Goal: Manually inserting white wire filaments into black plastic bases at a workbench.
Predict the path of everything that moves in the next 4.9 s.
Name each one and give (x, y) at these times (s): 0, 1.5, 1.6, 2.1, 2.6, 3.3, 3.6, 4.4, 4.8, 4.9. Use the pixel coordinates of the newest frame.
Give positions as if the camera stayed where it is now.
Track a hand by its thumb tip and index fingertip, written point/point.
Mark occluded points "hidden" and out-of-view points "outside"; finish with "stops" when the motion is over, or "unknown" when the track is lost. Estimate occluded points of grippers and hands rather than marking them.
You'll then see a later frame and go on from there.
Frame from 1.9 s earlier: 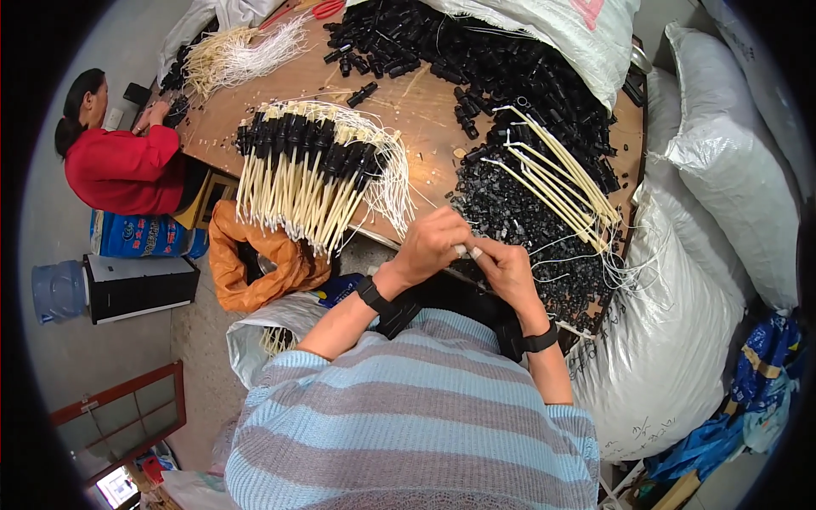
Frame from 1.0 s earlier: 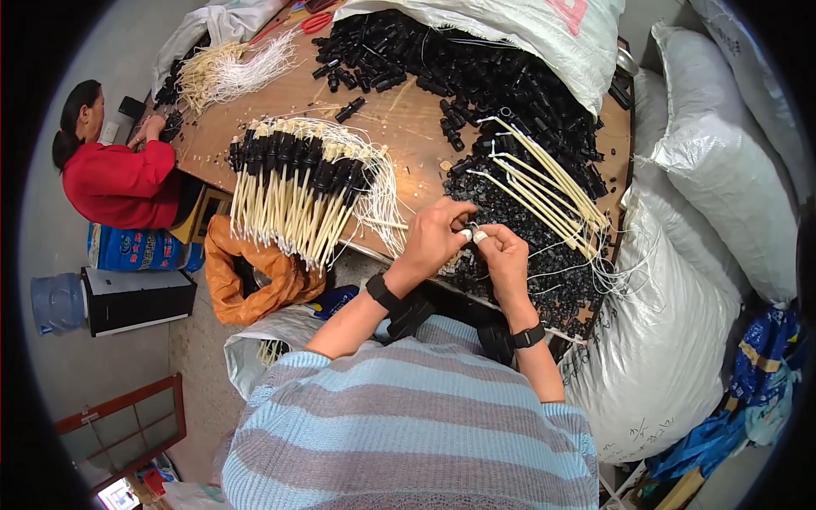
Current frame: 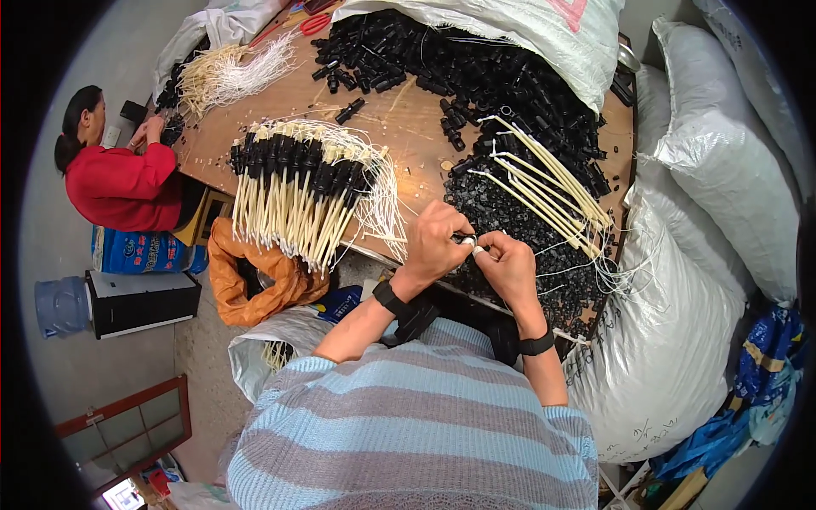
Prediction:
cream rod with white string: (399, 240) (358, 207) (284, 190) hidden hidden hidden hidden hidden hidden hidden
black plastic base: (460, 238) (388, 184) (305, 153) hidden hidden hidden hidden hidden hidden hidden
cream rod with white string: (530, 208) (530, 208) (530, 208) (530, 208) (498, 184) (487, 228) (504, 234) (454, 218) (451, 232) (453, 243)
black plastic base: hidden hidden hidden (453, 127) (444, 174) (455, 210) (457, 216) (454, 219) (464, 233) (465, 241)
left hand: (464, 236)/(464, 230) (391, 205)/(398, 186) (308, 162)/(300, 144) (450, 140)/(454, 125) (435, 181)/(449, 155) (437, 211)/(466, 203) (453, 218)/(475, 210) (441, 231)/(457, 209) (446, 236)/(468, 218) (449, 247)/(471, 228)
right hand: (484, 249)/(482, 245) (482, 217)/(493, 189) (460, 222)/(462, 195) (550, 215)/(552, 210) (533, 216)/(532, 202) (502, 243)/(500, 231) (526, 246)/(535, 220) (486, 239)/(484, 232) (481, 240)/(479, 229) (475, 247)/(474, 236)

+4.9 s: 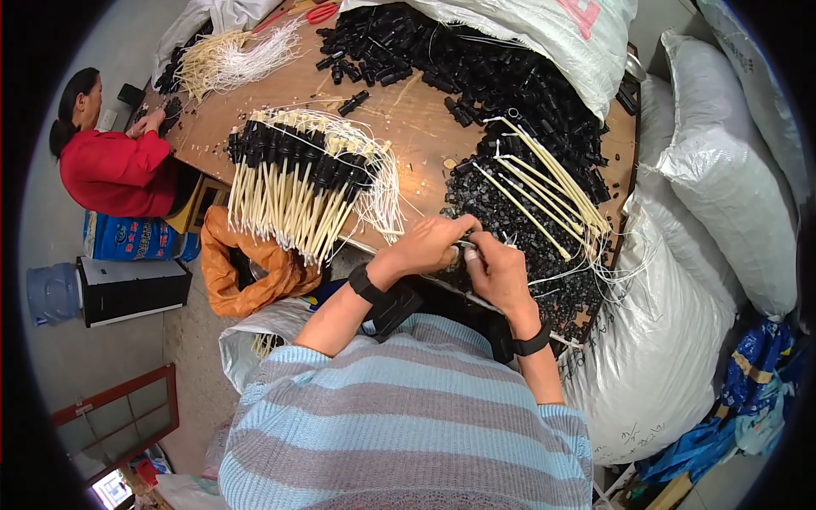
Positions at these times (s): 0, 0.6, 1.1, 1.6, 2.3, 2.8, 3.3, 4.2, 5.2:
cream rod with white string: (451, 242) (444, 252) (444, 239) (451, 234) (440, 233) (449, 231) (450, 229) (451, 245) (407, 233)
black plastic base: (464, 241) (465, 250) (479, 245) (479, 237) (468, 244) (473, 237) (470, 236) (485, 247) (435, 229)
left hand: (447, 246)/(470, 228) (461, 227)/(470, 217) (415, 183)/(426, 164) (474, 234)/(484, 230) (470, 247)/(483, 241) (468, 241)/(479, 226) (456, 232)/(464, 222) (472, 255)/(498, 231) (429, 235)/(437, 216)
right hand: (474, 247)/(473, 236) (478, 246)/(475, 237) (490, 240)/(488, 235) (489, 233)/(489, 228) (482, 239)/(479, 232) (482, 243)/(481, 235) (477, 245)/(483, 237) (519, 244)/(510, 232) (463, 246)/(452, 221)

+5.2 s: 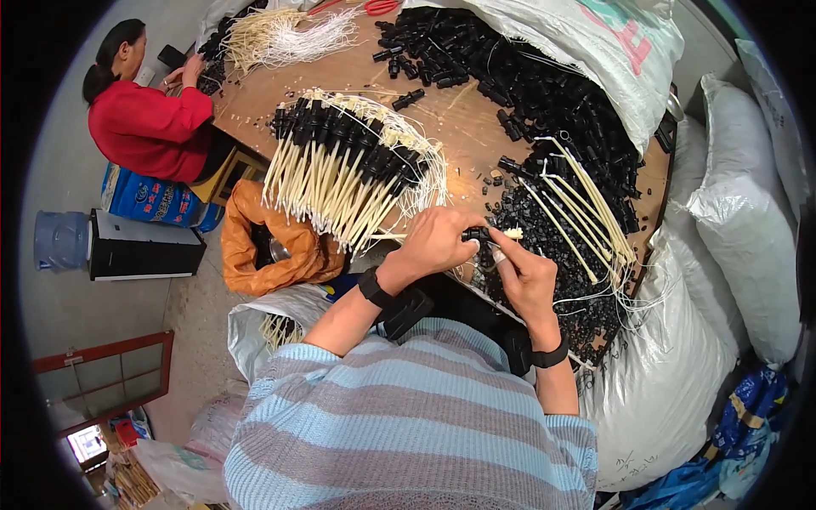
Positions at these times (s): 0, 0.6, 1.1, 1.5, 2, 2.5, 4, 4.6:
cream rod with white string: (446, 236) (446, 241) (342, 179) hidden hidden hidden hidden hidden
black plastic base: (476, 236) (478, 240) (368, 143) hidden hidden hidden hidden hidden
cream rod with white string: (562, 231) (562, 231) (562, 231) (562, 231) (550, 208) (512, 238) (478, 239) (475, 254)
black plastic base: (513, 167) (513, 167) (513, 167) (513, 167) (494, 169) (472, 195) (493, 246) (497, 258)
left hand: (469, 241)/(479, 223) (468, 245)/(475, 222) (366, 154)/(369, 133) (460, 167)/(480, 151) (492, 177)/(497, 158) (478, 203)/(473, 193) (473, 245)/(495, 231) (493, 246)/(499, 246)
right hand: (500, 256)/(494, 230) (500, 255)/(493, 233) (512, 214)/(515, 203) (533, 234)/(540, 225) (570, 245)/(574, 242) (539, 269)/(538, 257) (510, 254)/(509, 245) (502, 258)/(501, 247)

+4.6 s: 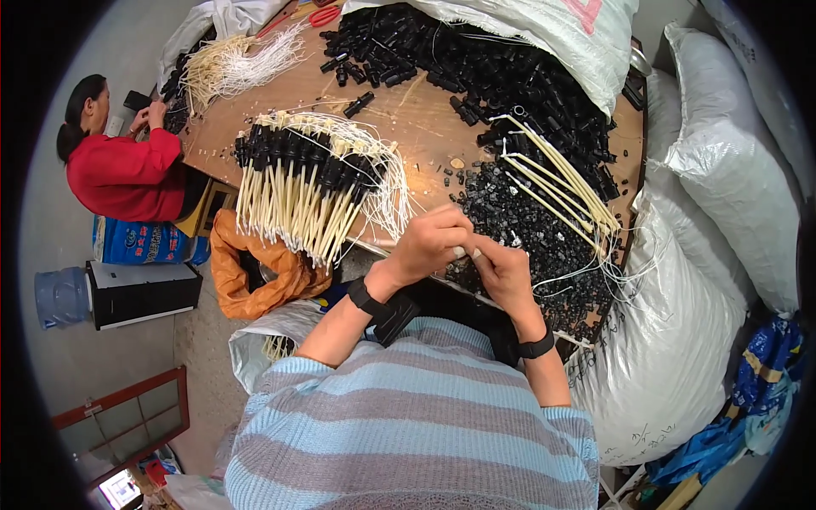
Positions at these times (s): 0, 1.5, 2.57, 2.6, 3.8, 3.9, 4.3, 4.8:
cream rod with white string: (444, 249) (447, 251) (468, 237) (468, 238) (457, 247) (454, 247) (435, 252) (428, 251)
black plastic base: (467, 249) (472, 249) (485, 237) (485, 238) (478, 244) (478, 245) (463, 244) (456, 246)
left hand: (461, 238)/(467, 237) (456, 217)/(464, 210) (477, 236)/(488, 223) (475, 235)/(487, 223) (471, 251)/(484, 234) (470, 253)/(482, 235) (459, 255)/(470, 235) (451, 251)/(462, 233)
right hand: (474, 248)/(471, 237) (487, 245)/(484, 240) (494, 240)/(494, 231) (494, 240)/(493, 231) (506, 259)/(498, 240) (502, 263)/(492, 242) (491, 260)/(479, 239) (485, 264)/(473, 243)

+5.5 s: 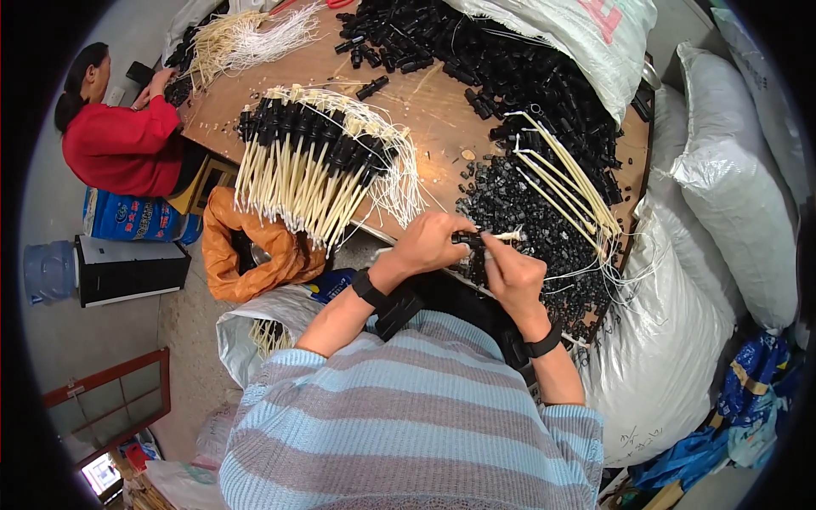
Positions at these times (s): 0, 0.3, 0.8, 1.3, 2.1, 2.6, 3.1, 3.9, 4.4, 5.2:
cream rod with white string: (449, 238) (449, 245) (450, 243) (423, 239) hidden hidden hidden hidden hidden hidden
cream rod with white string: hidden hidden hidden hidden (552, 200) (545, 196) (541, 188) (499, 240) (434, 196) (441, 222)
black plastic base: (478, 105) (478, 105) (478, 105) (478, 105) (479, 105) (472, 199) (470, 195) (484, 229) (458, 185) (477, 219)
left hand: (462, 247)/(471, 232) (464, 247)/(475, 232) (461, 247)/(471, 230) (458, 240)/(460, 235) (469, 129)/(476, 111) (463, 198)/(468, 183) (460, 204)/(472, 183) (458, 222)/(483, 219) (461, 200)/(470, 183) (460, 226)/(481, 208)
right hand: (491, 254)/(485, 234) (488, 254)/(480, 234) (486, 246)/(483, 234) (472, 243)/(480, 234) (541, 230)/(546, 221) (571, 228)/(575, 222) (573, 218)/(577, 214) (515, 256)/(517, 240) (571, 239)/(566, 224) (504, 232)/(503, 223)

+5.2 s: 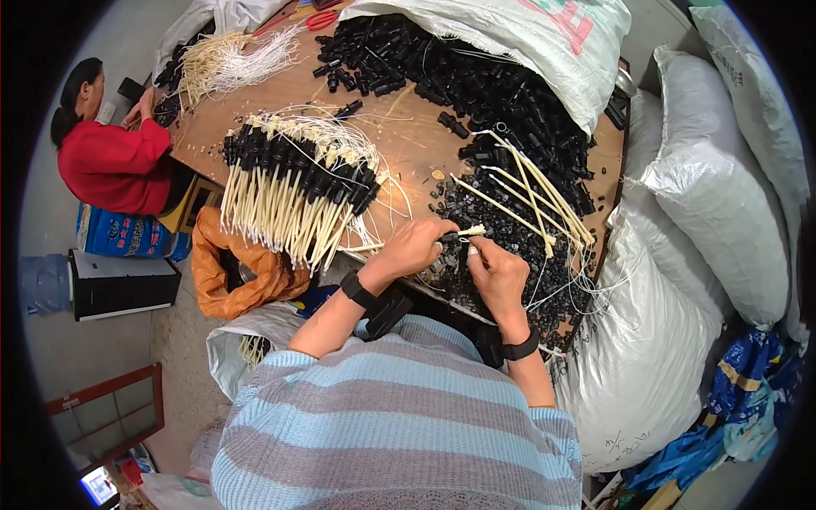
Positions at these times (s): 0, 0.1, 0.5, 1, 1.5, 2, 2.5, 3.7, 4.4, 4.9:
cream rod with white string: (414, 241) (415, 240) (433, 257) (425, 272) (427, 255) (404, 238) (430, 251) hidden hidden hidden
black plastic base: (446, 237) (450, 237) (455, 249) (449, 267) (466, 259) (459, 243) (465, 252) hidden hidden hidden
cream rod with white string: (532, 200) (532, 200) (532, 200) (532, 200) (532, 200) (532, 200) (532, 200) (522, 191) (472, 222) (473, 257)
black plastic base: hidden hidden hidden hidden hidden hidden hidden (467, 153) (423, 196) (443, 229)
left hand: (432, 244)/(453, 226) (434, 245)/(455, 227) (446, 259)/(466, 237) (434, 242)/(442, 234) (430, 204)/(437, 195) (462, 241)/(467, 228) (456, 259)/(469, 243) (461, 161)/(470, 150) (425, 201)/(425, 188) (436, 230)/(451, 224)
right hand: (474, 249)/(473, 240) (471, 249)/(470, 240) (460, 257)/(461, 250) (463, 259)/(460, 253) (478, 253)/(476, 256) (469, 245)/(466, 244) (488, 251)/(482, 239) (539, 235)/(545, 232) (504, 264)/(504, 256) (496, 276)/(495, 266)

